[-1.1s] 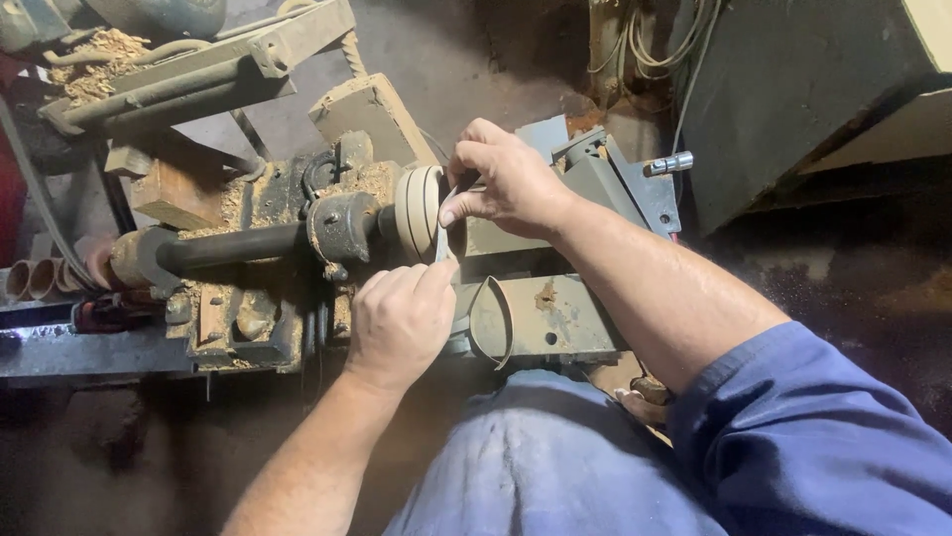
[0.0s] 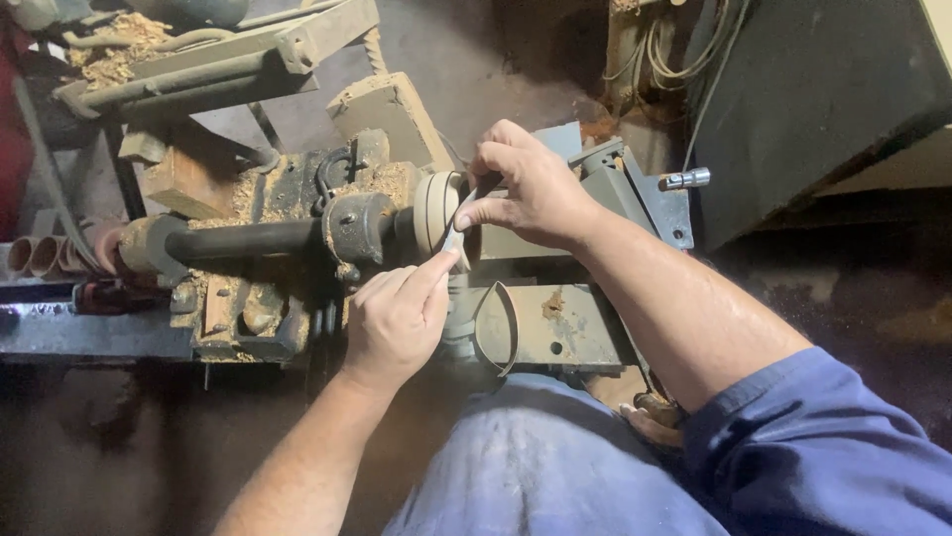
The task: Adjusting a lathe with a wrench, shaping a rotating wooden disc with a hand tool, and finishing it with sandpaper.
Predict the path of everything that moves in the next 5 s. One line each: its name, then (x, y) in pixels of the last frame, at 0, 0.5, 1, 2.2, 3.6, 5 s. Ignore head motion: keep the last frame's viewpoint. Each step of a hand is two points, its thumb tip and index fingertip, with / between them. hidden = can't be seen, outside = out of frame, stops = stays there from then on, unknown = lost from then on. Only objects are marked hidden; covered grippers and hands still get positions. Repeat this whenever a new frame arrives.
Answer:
blue sandpaper strip: (458, 223) (426, 227) (412, 227) (410, 167) (445, 174) (417, 189)
left hand: (437, 269)/(457, 251) (406, 263)/(409, 238) (404, 257)/(397, 235) (392, 253)/(392, 214) (429, 256)/(431, 214) (411, 264)/(418, 227)
right hand: (453, 220)/(477, 187) (425, 205)/(427, 185) (414, 205)/(415, 195) (448, 155)/(449, 142) (443, 175)/(442, 153) (396, 197)/(404, 172)

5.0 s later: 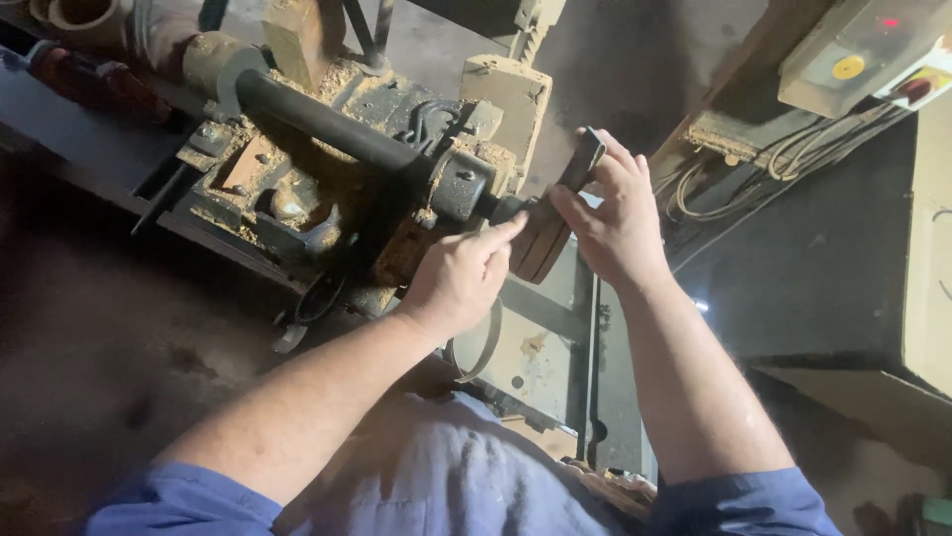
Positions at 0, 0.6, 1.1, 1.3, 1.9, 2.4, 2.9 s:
blue sandpaper strip: (562, 194) (586, 199) (591, 194) (609, 222) (551, 361) (561, 336) (611, 322)
left hand: (503, 251)/(530, 222) (529, 254)/(556, 228) (527, 248)/(553, 220) (545, 276)/(573, 248) (538, 360)/(541, 360) (529, 356)/(538, 373) (594, 371)/(604, 360)
right hand: (551, 191)/(566, 174) (579, 201)/(593, 161) (584, 188)/(585, 177) (610, 212)/(656, 159) (556, 364)/(561, 364) (592, 298)/(617, 264) (614, 281)/(606, 264)

